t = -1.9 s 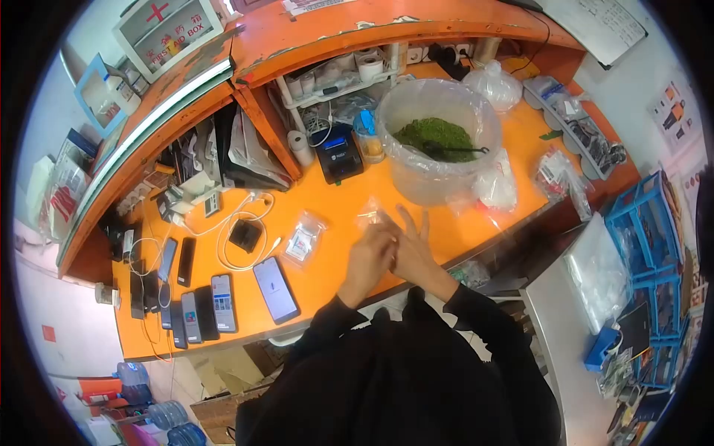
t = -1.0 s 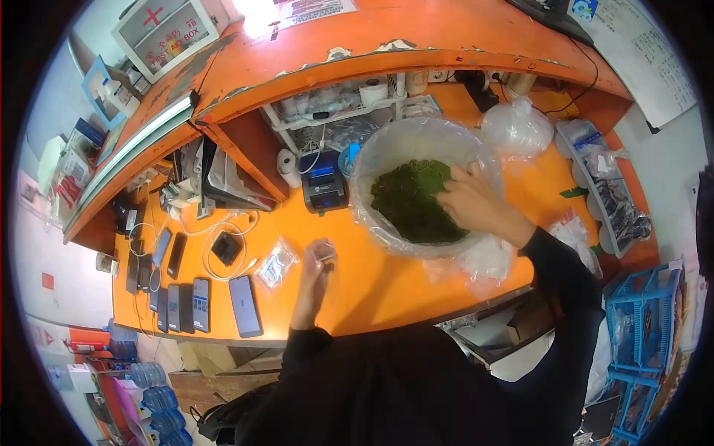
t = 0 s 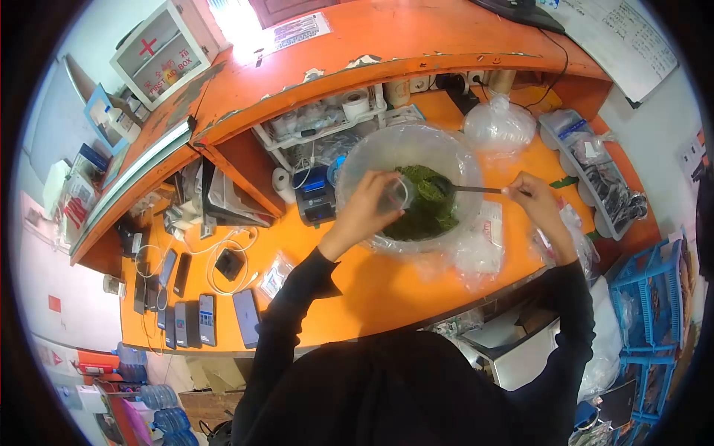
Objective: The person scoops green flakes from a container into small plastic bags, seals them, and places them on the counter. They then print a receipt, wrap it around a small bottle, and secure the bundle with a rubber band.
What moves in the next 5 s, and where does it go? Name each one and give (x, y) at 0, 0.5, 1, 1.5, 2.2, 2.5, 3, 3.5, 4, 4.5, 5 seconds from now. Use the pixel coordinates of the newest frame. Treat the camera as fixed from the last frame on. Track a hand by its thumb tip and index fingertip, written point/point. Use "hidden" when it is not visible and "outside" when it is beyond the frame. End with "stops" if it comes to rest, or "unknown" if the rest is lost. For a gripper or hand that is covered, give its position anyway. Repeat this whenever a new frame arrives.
long dark spoon: (469, 188) (443, 172) (456, 188) (412, 169) stops
small clear zip bag: (393, 196) (401, 199) (389, 215) (363, 299) (402, 372) (432, 415) hidden hidden hidden hidden hidden
labelled pack of zip bags: (276, 274) (276, 274) (276, 274) (276, 274) (276, 274) (276, 274) (289, 264) (330, 307) (363, 330) (398, 352) (432, 372)
left hand: (400, 211)/(399, 175) (393, 191)/(406, 163) (385, 243)/(391, 208) (356, 279)/(359, 277) (403, 349)/(396, 351) (404, 380)/(414, 373) (297, 271)/(280, 245) (338, 309)/(332, 277) (396, 335)/(404, 300) (409, 351)/(432, 324) (422, 354)/(439, 338)
right hand: (502, 192)/(509, 194) (497, 192)/(499, 200) (437, 213)/(438, 182) (394, 302)/(392, 271) (406, 379)/(452, 348) (444, 431)/(458, 424) (517, 430)/(530, 428) (359, 325)/(358, 315) (384, 325)/(388, 321) (397, 333)/(405, 326) (433, 386)/(433, 390)

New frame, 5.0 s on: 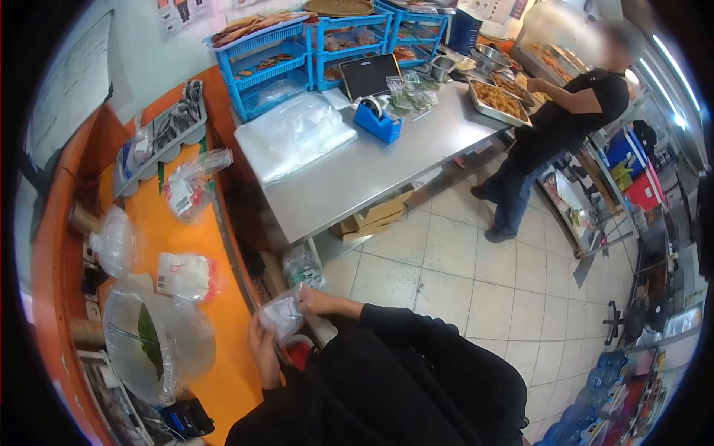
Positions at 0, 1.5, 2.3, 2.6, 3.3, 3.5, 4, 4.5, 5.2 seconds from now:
labelled pack of zip bags: (282, 316) (265, 378) (247, 403) (248, 409) (287, 436) (269, 441) (227, 409) stops
left hand: (271, 327)/(258, 310) (255, 402)/(251, 392) (243, 430)/(233, 426) (246, 430)/(236, 432) outside outside (246, 406)/(243, 412) (246, 404)/(242, 406) (243, 401)/(237, 400)
right hand: (296, 311)/(304, 309) (275, 380)/(246, 379) (243, 403)/(232, 406) (222, 399)/(210, 400) (232, 380)/(232, 378) (229, 371)/(225, 369) (222, 388)/(227, 393) (239, 404)/(236, 403) (238, 378)/(236, 374)

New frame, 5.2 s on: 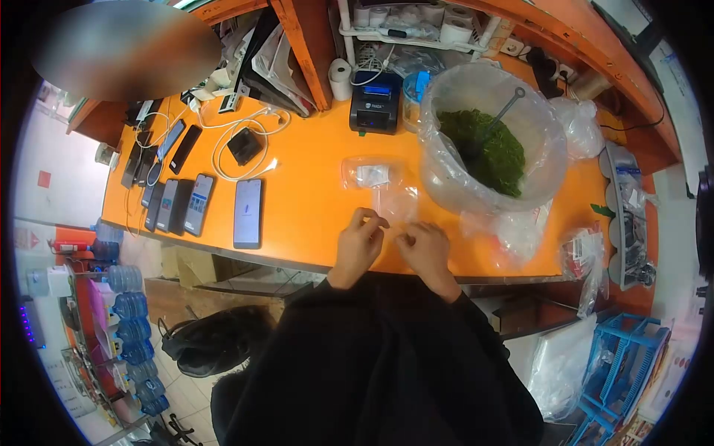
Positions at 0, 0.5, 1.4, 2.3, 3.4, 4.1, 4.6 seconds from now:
long dark spoon: (496, 119) (496, 119) hidden (543, 174) (551, 143) (519, 161) (496, 174)
small clear zip bag: (392, 231) (406, 241) (307, 143) (484, 118) (514, 129) (493, 165) (436, 246)
left hand: (379, 231)/(384, 227) (410, 258)/(420, 223) (320, 140)/(312, 120) (488, 139)/(499, 92) (519, 116)/(519, 109) (476, 166)/(487, 152) (422, 244)/(423, 235)
right hand: (405, 237)/(411, 239) (402, 273)/(397, 256) (518, 161)/(515, 159) (570, 189)/(574, 191) (604, 165)/(601, 165) (542, 172)/(553, 150) (460, 256)/(479, 201)

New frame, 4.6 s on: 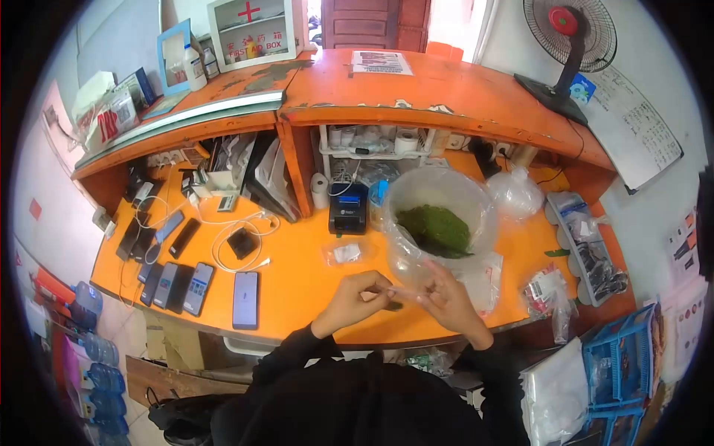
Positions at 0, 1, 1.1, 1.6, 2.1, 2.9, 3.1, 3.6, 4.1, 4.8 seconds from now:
small clear zip bag: (402, 295) (455, 378) (526, 410) outside hidden hidden hidden hidden hidden hidden
small clear zip bag: hidden hidden hidden hidden (381, 303) (377, 295) (373, 295) (354, 285) (385, 301) (365, 288)
left hand: (390, 292)/(391, 288) (399, 342)/(402, 331) (378, 301)/(381, 285) (362, 282)/(359, 277) (372, 303)/(375, 300) (376, 293)/(374, 293) (370, 294)/(366, 290) (367, 299)/(372, 289) (396, 313)/(399, 287) (352, 272)/(371, 273)
right hand: (420, 299)/(424, 258) (472, 396)/(505, 369) (532, 427)/(560, 419) (519, 377)/(534, 374) (389, 297)/(391, 295) (379, 296)/(382, 298) (377, 297)/(383, 300) (373, 309)/(370, 299) (398, 317)/(389, 307) (454, 227)/(447, 224)

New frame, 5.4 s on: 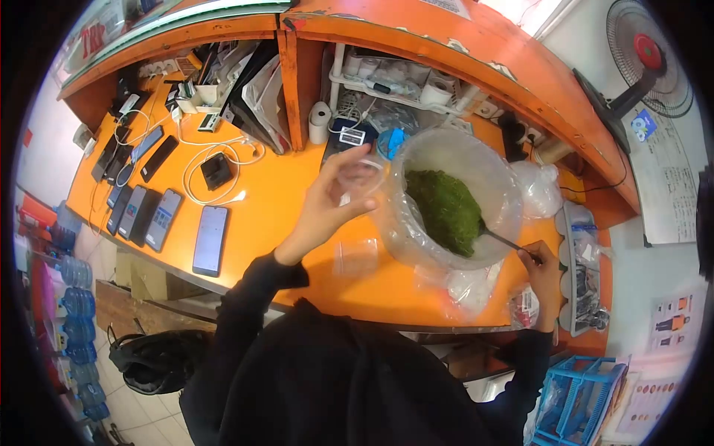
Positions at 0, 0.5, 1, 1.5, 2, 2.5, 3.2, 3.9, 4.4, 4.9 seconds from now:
long dark spoon: (504, 241) (506, 239) (512, 237) (504, 223) (500, 224) (510, 212) (467, 215) stops
small clear zip bag: (359, 181) (449, 195) (458, 207) (474, 219) (477, 227) (466, 205) (464, 243) (437, 259) (439, 278) (441, 299)
left hand: (374, 205)/(365, 149) (454, 216)/(464, 168) (450, 225)/(473, 176) (464, 231)/(498, 191) (470, 238)/(504, 208) (476, 177)/(484, 181) (453, 254)/(461, 233) (427, 253)/(420, 244) (418, 274)/(417, 270) (344, 128)/(343, 135)
right hand: (520, 254)/(524, 253) (527, 257)/(530, 262) (533, 253)/(537, 260) (537, 236)/(545, 234) (525, 236)/(528, 233) (554, 236)/(551, 229) (483, 239)/(490, 224) (447, 259)/(479, 215) (433, 282)/(464, 242) (460, 300)/(485, 281)

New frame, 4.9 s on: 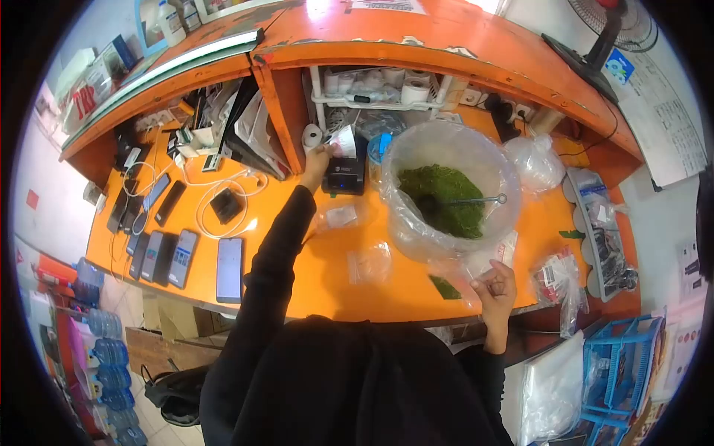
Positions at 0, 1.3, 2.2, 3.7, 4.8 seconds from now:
small clear zip bag: (453, 284) (481, 290) (541, 407) hidden hidden
small clear zip bag: hidden hidden hidden (350, 333) (328, 327)
left hand: (335, 144)/(335, 151) (321, 129)/(315, 126) (403, 290)/(408, 256) (348, 341)/(350, 333) (322, 338)/(334, 317)
right hand: (472, 282)/(493, 259) (492, 287)/(496, 286) (538, 397)/(546, 384) (344, 339)/(352, 338) (318, 345)/(317, 327)

